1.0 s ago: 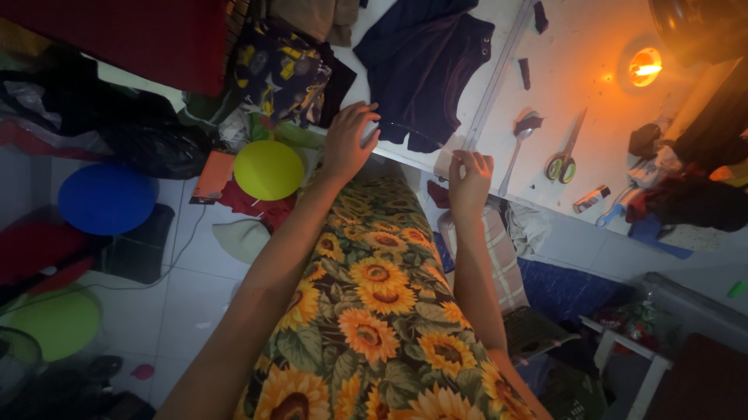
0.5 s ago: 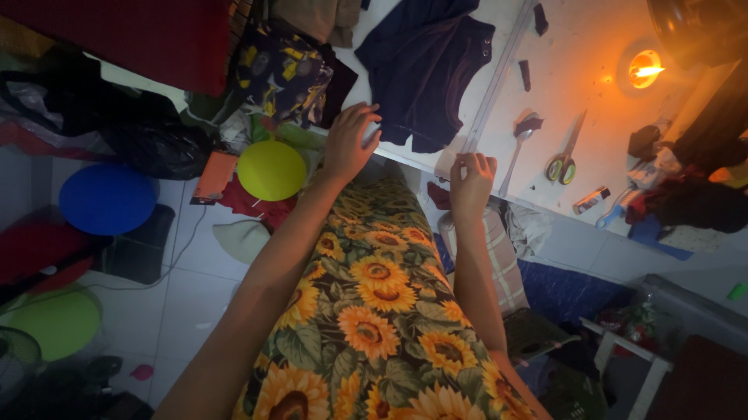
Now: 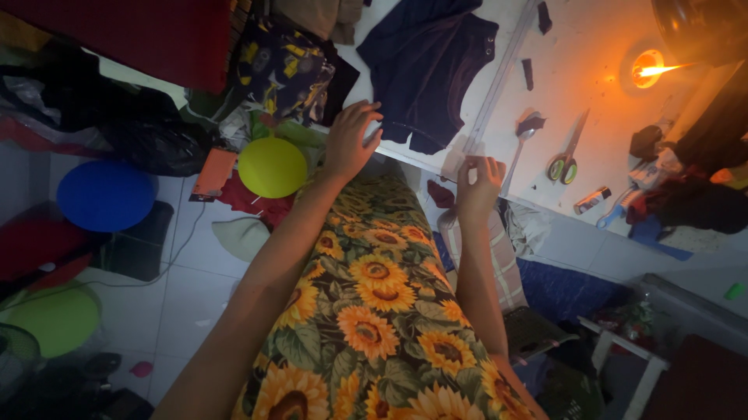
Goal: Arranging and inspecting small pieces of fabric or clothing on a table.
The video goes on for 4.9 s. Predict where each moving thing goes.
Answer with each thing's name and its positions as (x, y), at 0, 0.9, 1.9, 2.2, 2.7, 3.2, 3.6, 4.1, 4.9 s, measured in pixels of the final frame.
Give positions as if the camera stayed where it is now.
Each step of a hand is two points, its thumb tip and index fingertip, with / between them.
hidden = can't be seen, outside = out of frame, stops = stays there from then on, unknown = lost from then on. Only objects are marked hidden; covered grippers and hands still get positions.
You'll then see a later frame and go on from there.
left hand: (382, 130)/(378, 118) (384, 138)/(382, 119) (411, 165)/(417, 146) (411, 169)/(415, 143) (413, 166)/(415, 142) (410, 163)/(413, 142) (415, 163)/(421, 134) (419, 161)/(429, 133) (410, 164)/(416, 137)
right hand: (468, 163)/(469, 162) (549, 154)/(547, 155) (419, 171)/(421, 151) (416, 169)/(425, 147) (416, 168)/(424, 144) (415, 163)/(423, 142) (418, 170)/(425, 144) (427, 176)/(434, 147) (420, 166)/(428, 139)

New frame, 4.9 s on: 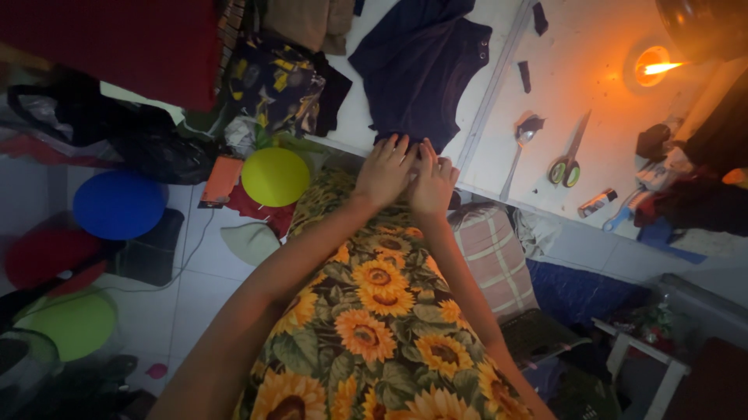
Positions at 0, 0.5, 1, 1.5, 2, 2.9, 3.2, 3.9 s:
left hand: (409, 169)/(413, 142) (380, 134)/(374, 123) (380, 127)/(371, 123) stops
right hand: (419, 172)/(425, 144) (396, 167)/(399, 139) (396, 158)/(396, 128) (396, 156)/(396, 126) (397, 163)/(402, 130) (415, 170)/(420, 139) (416, 164)/(421, 134) (427, 170)/(433, 140)

